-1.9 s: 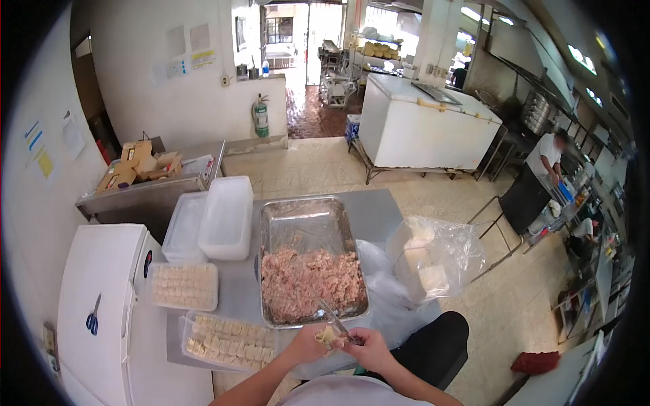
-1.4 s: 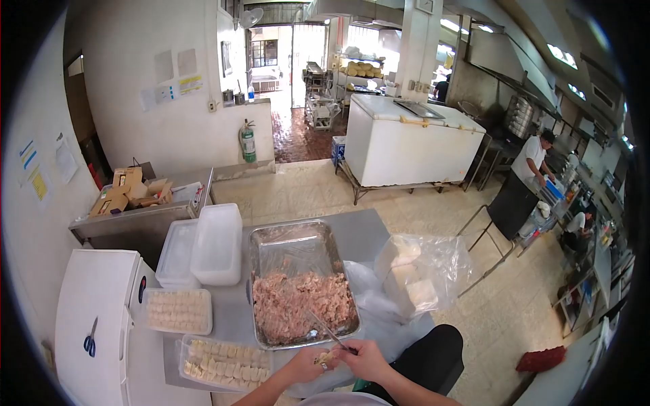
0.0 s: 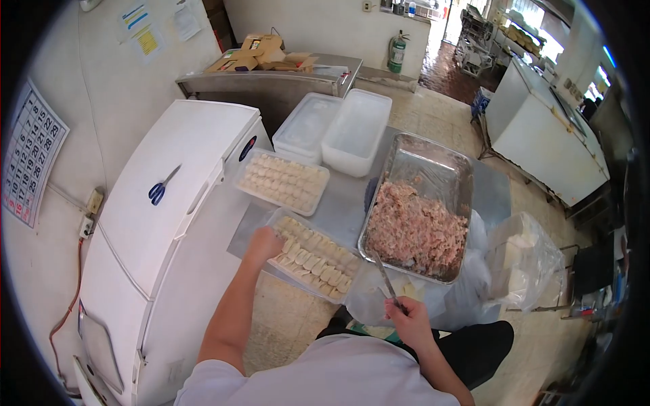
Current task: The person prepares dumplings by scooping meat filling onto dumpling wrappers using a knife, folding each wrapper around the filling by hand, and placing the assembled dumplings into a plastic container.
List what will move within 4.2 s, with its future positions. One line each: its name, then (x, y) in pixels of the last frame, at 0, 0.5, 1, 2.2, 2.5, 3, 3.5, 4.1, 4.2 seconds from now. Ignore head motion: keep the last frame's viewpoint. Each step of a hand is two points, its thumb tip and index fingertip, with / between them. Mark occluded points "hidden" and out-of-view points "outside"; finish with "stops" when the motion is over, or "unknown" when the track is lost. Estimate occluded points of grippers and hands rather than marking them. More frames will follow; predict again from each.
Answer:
metal table knife: (387, 280) (391, 281) (440, 272) (425, 272) (418, 274) (433, 273) (455, 270) (440, 275) (440, 277)
dumpling wrapper: hidden hidden (406, 292) (405, 296) (403, 294) (409, 300) (401, 284) (392, 255) (386, 251)
small stack of yellow wrappers: (409, 291) (409, 291) (409, 291) (409, 291) (409, 291) (404, 309) (399, 294) stops
left hand: (285, 240)/(273, 240) (282, 243)/(272, 241) (383, 282)/(381, 279) (402, 285)/(403, 291) (392, 298)/(390, 297) (408, 299)/(410, 298) (397, 281)/(402, 279) (381, 242)/(393, 244) (374, 236)/(387, 237)
right hand: (388, 307)/(385, 306) (392, 306)/(390, 308) (438, 296)/(433, 298) (426, 297)/(423, 297) (416, 300)/(414, 296) (413, 301)/(414, 301) (468, 288)/(464, 277) (458, 286)/(454, 284) (457, 285)/(451, 280)

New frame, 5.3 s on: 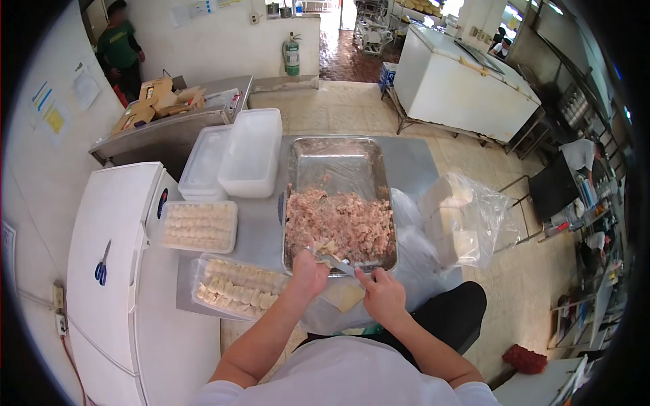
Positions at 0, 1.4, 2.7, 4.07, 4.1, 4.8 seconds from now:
metal table knife: (342, 266) (336, 284) (324, 289) (330, 285) (330, 284) (368, 280)
dumpling wrapper: (319, 260) (333, 308) (202, 284) (258, 304) (259, 304) hidden
left hand: (307, 238)/(325, 237) (349, 315)/(338, 311) (207, 283)/(201, 286) (263, 304)/(259, 299) (265, 306)/(261, 300) (352, 301)/(351, 290)
right hand: (368, 286)/(358, 273) (345, 306)/(342, 304) (334, 310)/(333, 312) (341, 306)/(339, 308) (341, 306)/(339, 308) (374, 301)/(371, 301)

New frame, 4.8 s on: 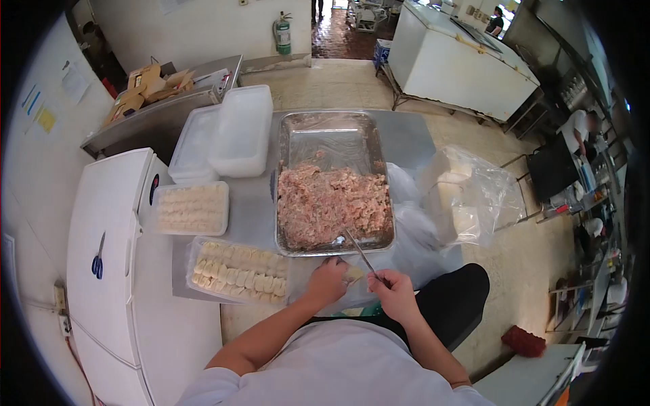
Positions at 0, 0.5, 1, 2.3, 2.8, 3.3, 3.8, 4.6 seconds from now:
metal table knife: (364, 258) (370, 252) (373, 255) (360, 254) (371, 247) (360, 245) (372, 231) (354, 241)
dumpling wrapper: (351, 273) (355, 272) (357, 272) (348, 273) (307, 253) (300, 259) (283, 243) (278, 240)
left hand: (349, 281)/(347, 269) (355, 279)/(348, 271) (357, 278)/(351, 274) (345, 276)/(347, 279) (288, 254)/(299, 247) (296, 251)/(303, 247) (264, 239)/(279, 229) (258, 233)/(276, 224)
right hand: (371, 280)/(368, 280) (377, 276)/(373, 277) (380, 276)/(376, 278) (356, 279)/(357, 286) (385, 269)/(381, 262) (389, 253)/(381, 248) (387, 240)/(380, 237) (380, 251)/(380, 251)

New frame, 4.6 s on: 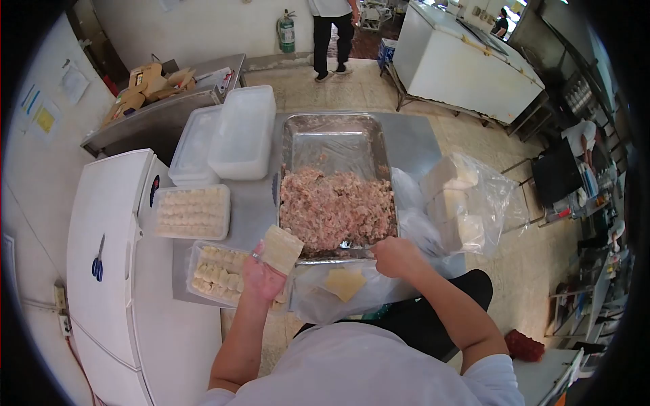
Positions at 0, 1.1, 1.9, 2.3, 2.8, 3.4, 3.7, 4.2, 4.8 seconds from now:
metal table knife: (357, 249) (328, 255) (362, 250) (349, 250) (327, 256) (333, 268) (339, 279) (352, 279) (339, 260)
dumpling wrapper: (280, 249) (291, 239) (292, 249) (303, 251) (304, 243) (308, 248) (312, 267) (338, 294) (303, 296)
left hand: (259, 241)/(278, 232) (266, 230)/(285, 222) (270, 237)/(290, 230) (282, 239)/(302, 232) (282, 232)/(303, 226) (315, 268)/(315, 258) (321, 278)/(315, 262) (351, 306)/(342, 297) (318, 290)/(312, 302)
right hand: (384, 260)/(383, 259) (367, 278)/(351, 263) (393, 258)/(384, 255) (377, 268)/(368, 257) (368, 280)/(351, 265) (356, 286)/(346, 271) (372, 296)/(357, 283) (347, 299)/(346, 295) (342, 290)/(342, 291)

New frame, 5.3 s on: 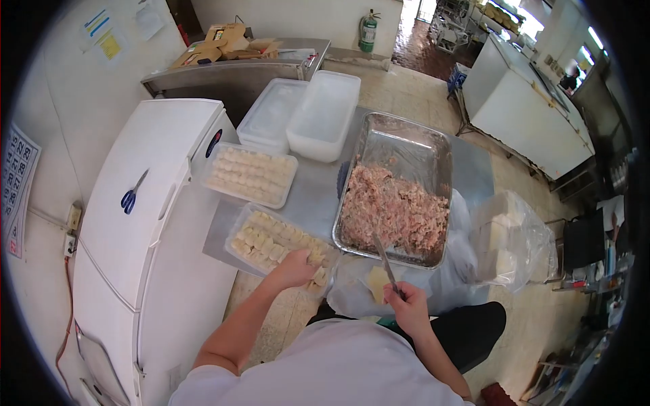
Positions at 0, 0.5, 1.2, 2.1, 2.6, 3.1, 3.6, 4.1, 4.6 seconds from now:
metal table knife: (386, 264) (391, 272) (403, 265) (437, 254) (421, 249) (408, 255) (395, 247) (396, 254) (384, 240)
dumpling wrapper: (315, 260) (330, 259) (329, 256) hidden hidden hidden hidden hidden hidden
dumpling wrapper: (379, 282) (379, 282) (379, 282) (381, 279) (369, 260) (353, 237) (379, 234) (346, 226) (358, 232)
left hand: (322, 265)/(314, 261) (334, 266)/(322, 276) (333, 253)/(324, 257) (372, 267)/(376, 267) (359, 241)/(373, 242) (340, 222)/(358, 221) (362, 219)/(380, 217) (329, 212)/(348, 210) (343, 215)/(365, 216)
right hand: (387, 291)/(384, 295) (390, 294)/(387, 297) (402, 290)/(399, 291) (450, 274)/(446, 262) (439, 266)/(432, 257) (430, 266)/(423, 260) (419, 275)/(410, 258) (417, 269)/(409, 260) (409, 267)/(401, 252)

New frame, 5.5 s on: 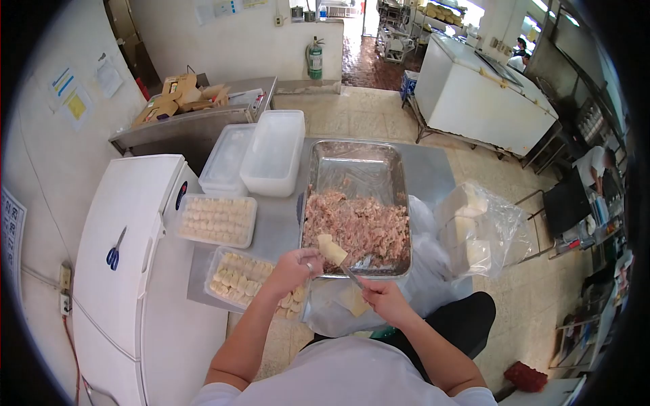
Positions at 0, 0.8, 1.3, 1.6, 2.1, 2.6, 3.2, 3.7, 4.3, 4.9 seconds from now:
metal table knife: (349, 274) (346, 274) (361, 263) (360, 263) (364, 263) (388, 256) (396, 268) (376, 275) (388, 271) (409, 240)
dumpling wrapper: (331, 250) (337, 299) (289, 280) (290, 275) (297, 280) hidden hidden hidden hidden hidden
dumpling wrapper: hidden hidden (353, 299) (353, 299) (353, 299) (353, 299) (364, 301) (365, 298) (328, 274) (333, 281)
left hand: (319, 261)/(321, 257) (353, 309)/(341, 303) (293, 280)/(286, 289) (300, 276)/(292, 288) (306, 281)/(299, 288) (355, 294)/(351, 290) (362, 296)/(362, 294) (356, 298)/(360, 296) (311, 268)/(319, 264) (322, 272)/(334, 270)
right hand: (363, 293)/(354, 279) (349, 301)/(348, 299) (358, 292)/(356, 294) (357, 293)/(355, 293) (362, 292)/(360, 294) (383, 288)/(381, 286) (391, 297)/(388, 296) (368, 301)/(369, 304) (394, 297)/(392, 292) (424, 255)/(419, 251)

